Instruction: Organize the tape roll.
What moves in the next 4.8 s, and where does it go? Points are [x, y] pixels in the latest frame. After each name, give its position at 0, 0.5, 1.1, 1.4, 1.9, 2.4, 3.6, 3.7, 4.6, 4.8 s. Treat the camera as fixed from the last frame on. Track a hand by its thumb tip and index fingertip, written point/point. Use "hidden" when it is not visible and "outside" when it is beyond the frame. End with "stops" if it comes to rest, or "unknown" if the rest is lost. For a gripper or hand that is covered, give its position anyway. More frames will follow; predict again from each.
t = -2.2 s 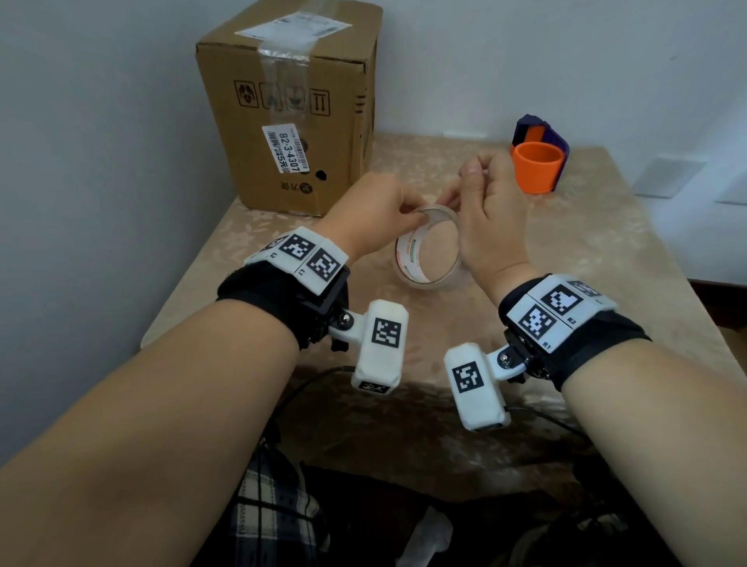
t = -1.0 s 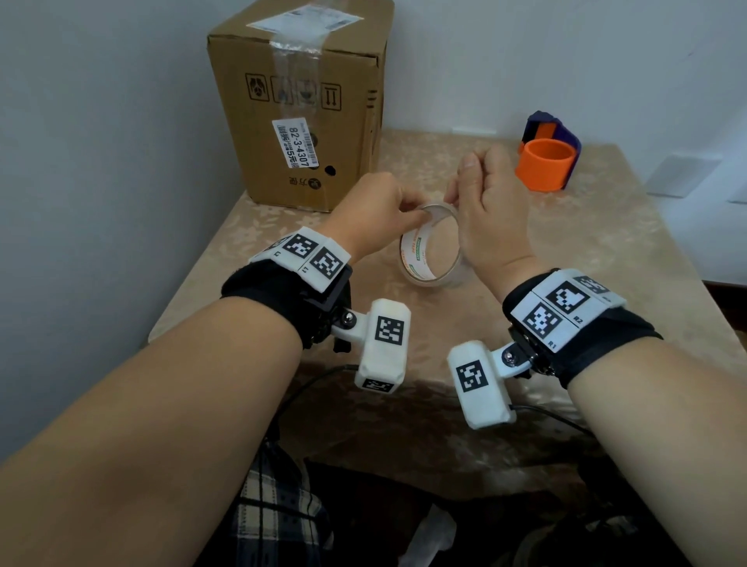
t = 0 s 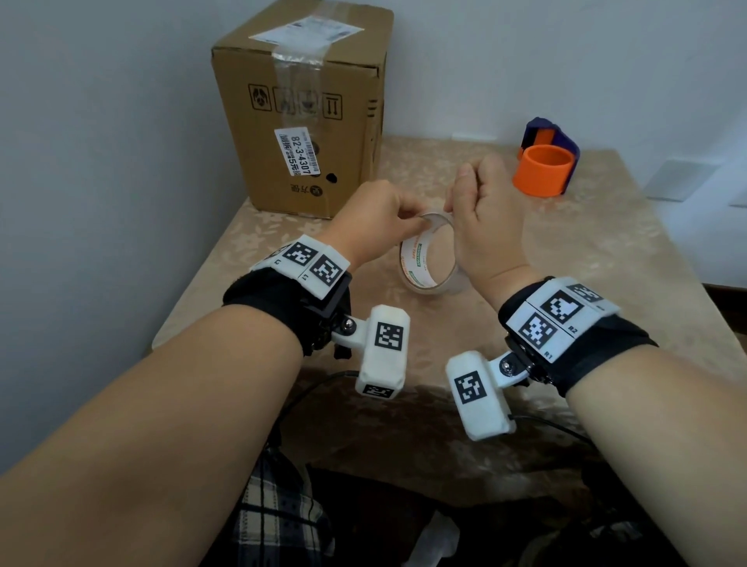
clear tape roll: [430, 253] [427, 252] [426, 251] [424, 253] [431, 210] [443, 221] [455, 226] [454, 230] [447, 223] [448, 222]
left hand: [433, 220]/[437, 219] [428, 222]/[428, 226] [424, 222]/[424, 229] [425, 222]/[425, 227] [405, 191]/[399, 197] [449, 172]/[450, 175] [424, 159]/[432, 167] [421, 165]/[433, 165] [422, 189]/[421, 194] [422, 187]/[423, 193]
right hand: [465, 164]/[460, 185] [457, 169]/[453, 187] [457, 171]/[445, 189] [455, 173]/[445, 193] [444, 194]/[433, 201] [437, 217]/[429, 208] [449, 200]/[450, 214] [440, 207]/[447, 218] [439, 200]/[433, 207] [439, 198]/[442, 179]

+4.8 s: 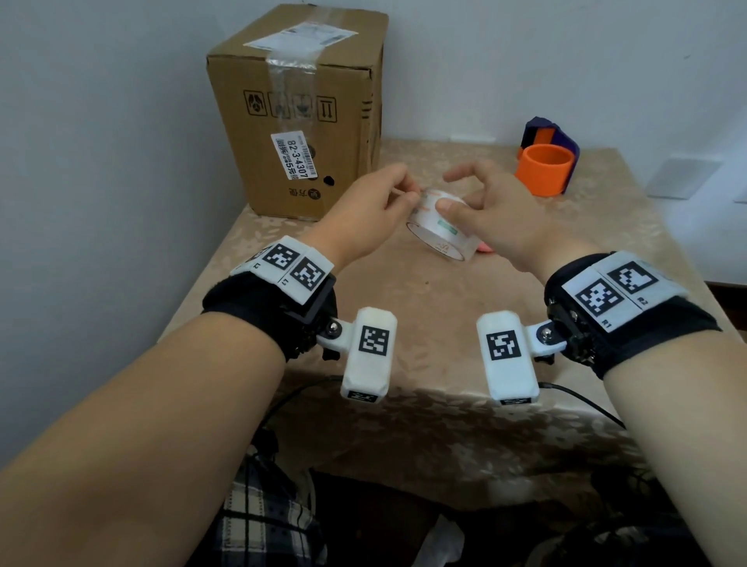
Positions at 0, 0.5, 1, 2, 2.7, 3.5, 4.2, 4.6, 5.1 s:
clear tape roll: [445, 224] [463, 235] [460, 242] [448, 234] [465, 221] [450, 229] [469, 141] [463, 146] [438, 143]
left hand: [418, 191]/[419, 196] [434, 191]/[422, 196] [408, 187]/[400, 181] [423, 199]/[416, 203] [427, 188]/[421, 163] [419, 183]/[414, 167] [462, 159]/[462, 161] [443, 140]/[448, 97] [436, 154]/[439, 162]
right hand: [435, 201]/[438, 182] [439, 193]/[437, 188] [444, 186]/[443, 194] [447, 205]/[430, 196] [458, 188]/[443, 186] [446, 195]/[424, 186] [483, 164]/[475, 148] [499, 154]/[478, 151] [502, 184]/[500, 170]

